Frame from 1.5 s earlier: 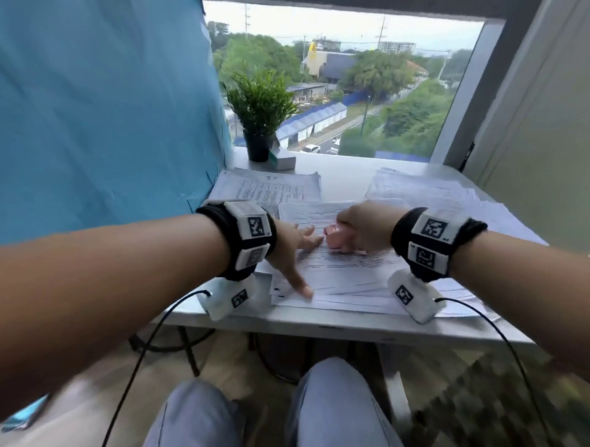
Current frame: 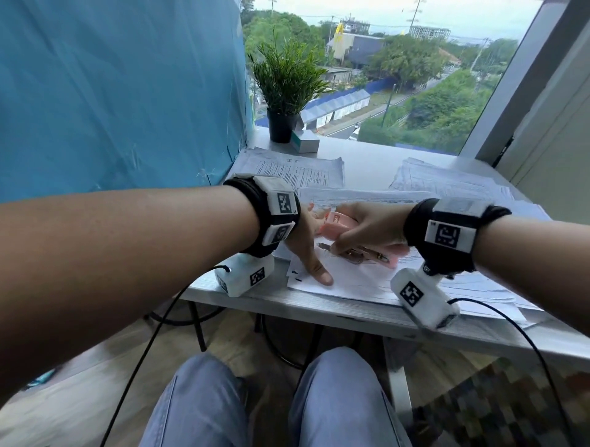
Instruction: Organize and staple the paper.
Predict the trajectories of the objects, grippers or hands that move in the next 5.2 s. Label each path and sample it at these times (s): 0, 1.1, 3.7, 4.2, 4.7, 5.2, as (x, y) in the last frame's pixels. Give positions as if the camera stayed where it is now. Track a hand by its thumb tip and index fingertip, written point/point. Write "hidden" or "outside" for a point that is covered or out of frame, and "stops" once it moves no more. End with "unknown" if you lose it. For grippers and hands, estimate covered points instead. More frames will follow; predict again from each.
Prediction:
pink stapler: (358, 238) (407, 242) (409, 239) (409, 239) (398, 239) (411, 230)
paper set with dense table marked I.T.: (369, 253) (377, 253) (367, 253) (367, 253) (365, 246) (382, 243)
left hand: (331, 282)/(347, 229) (329, 284)/(337, 212) unknown
right hand: (332, 250)/(330, 235) (374, 248)/(381, 228) outside (439, 365)/(451, 373) (396, 266)/(398, 241) (392, 261)/(398, 232)

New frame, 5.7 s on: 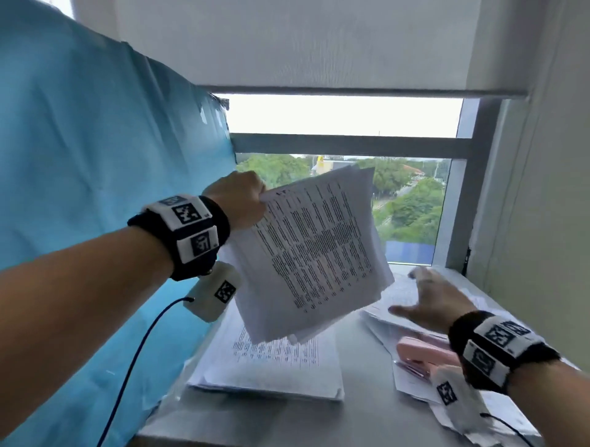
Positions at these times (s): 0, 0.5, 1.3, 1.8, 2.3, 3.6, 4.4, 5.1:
pink stapler: (426, 356) (426, 356) (426, 356) (426, 356) (426, 356) (429, 352) (349, 238) (368, 222)
paper set with dense table marked I.T.: (309, 253) (327, 269) (303, 277) (303, 272) (301, 270) (337, 350) (384, 400) (346, 368)
left hand: (256, 200)/(254, 211) (279, 208)/(259, 196) (281, 246)/(277, 247) (273, 228)/(276, 229) (265, 220)/(270, 224) (293, 304)/(302, 318) (335, 329)/(342, 351) (309, 310)/(310, 324)
right hand: (386, 311)/(407, 286) (363, 258)/(367, 259) (341, 232)/(351, 232) (342, 215)/(347, 196) (333, 235)/(346, 222) (414, 346)/(428, 355) (348, 205)/(350, 211) (351, 217)/(361, 213)

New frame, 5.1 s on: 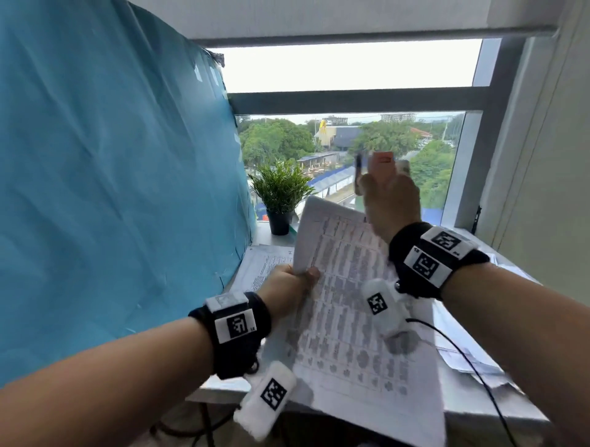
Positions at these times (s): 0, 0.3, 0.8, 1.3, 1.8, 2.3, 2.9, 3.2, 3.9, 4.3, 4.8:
pink stapler: (380, 175) (393, 272) (384, 335) (387, 337) (387, 337) (387, 337) (390, 341) (390, 334) (382, 319) (364, 319) (336, 318)
paper set with dense table marked I.T.: (360, 318) (293, 256) (293, 295) (285, 264) stops
paper set with printed forms: (460, 249) (460, 249) (460, 249) (419, 263) (435, 257) (392, 252) (350, 246) (337, 237) (375, 335) (364, 337) (366, 342)
left hand: (319, 269)/(321, 282) (261, 232)/(252, 241) (272, 267)/(248, 252) (320, 326)/(319, 307) (325, 329)/(324, 307) (366, 249)/(362, 263) (302, 268)/(311, 253) (288, 260)/(291, 247) (318, 313)/(322, 244) (330, 354)/(326, 296) (330, 353)/(324, 302)
right hand: (361, 172)/(372, 167) (375, 260)/(385, 258) (363, 326)/(379, 316) (407, 277)/(410, 265) (426, 266)/(431, 272) (389, 238)/(396, 227) (374, 344)/(374, 301) (399, 338)/(371, 307) (381, 322)/(367, 305) (348, 323)/(362, 314) (325, 327)/(327, 309)

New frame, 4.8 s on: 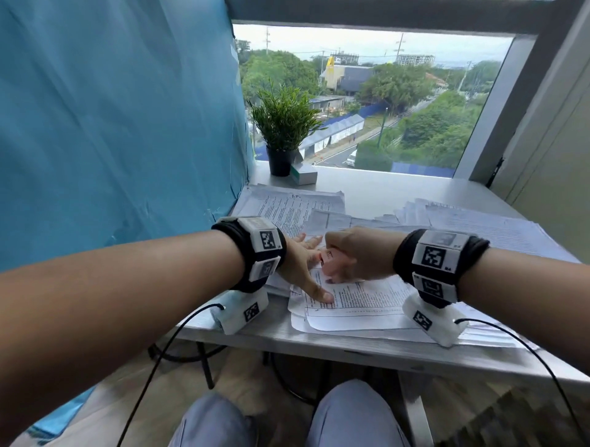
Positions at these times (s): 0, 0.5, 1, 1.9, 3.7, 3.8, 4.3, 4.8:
pink stapler: (337, 265) (333, 265) (355, 271) (386, 260) (373, 252) stops
left hand: (331, 300)/(327, 248) (335, 303)/(332, 256) (331, 300)/(326, 247) (331, 302)/(330, 242) (254, 266)/(264, 236) unknown
right hand: (328, 273)/(331, 255) (322, 277)/(325, 246) (327, 280)/(331, 257) (348, 272)/(371, 255) outside outside outside unknown

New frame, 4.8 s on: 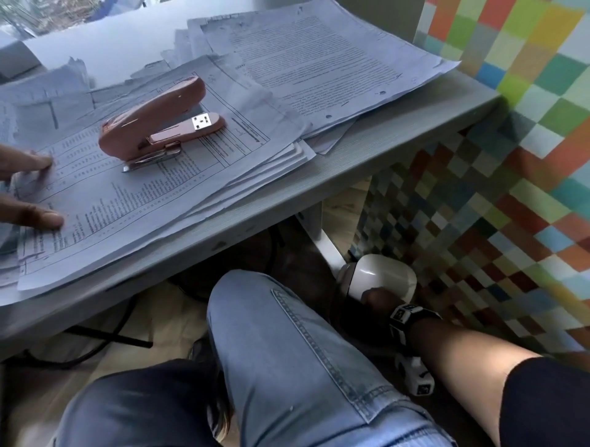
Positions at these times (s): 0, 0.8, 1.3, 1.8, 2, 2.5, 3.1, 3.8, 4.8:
pink stapler: (160, 124) (160, 124) (151, 143) (89, 152) (89, 155) (62, 165) (95, 152) (108, 126) (160, 120)
paper set with printed forms: (147, 175) (147, 175) (164, 175) (161, 175) (161, 179) (168, 176) (164, 177) stops

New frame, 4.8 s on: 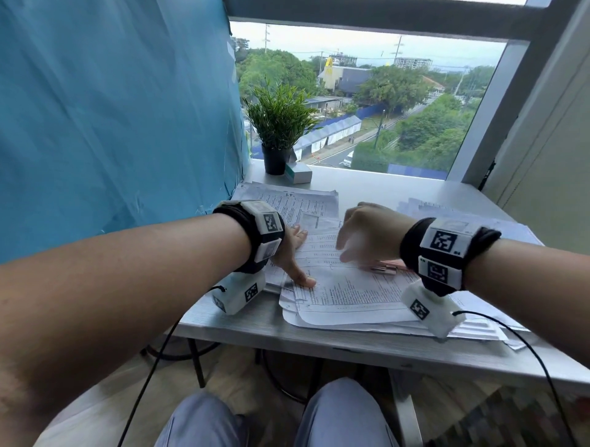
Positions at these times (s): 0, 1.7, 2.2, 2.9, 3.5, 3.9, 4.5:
pink stapler: (385, 265) (385, 265) (385, 265) (385, 265) (385, 265) (369, 255) (431, 267)
paper set with printed forms: (364, 284) (358, 281) (358, 281) (358, 281) (358, 281) (357, 279) (320, 183)
right hand: (336, 260)/(335, 248) outside unknown

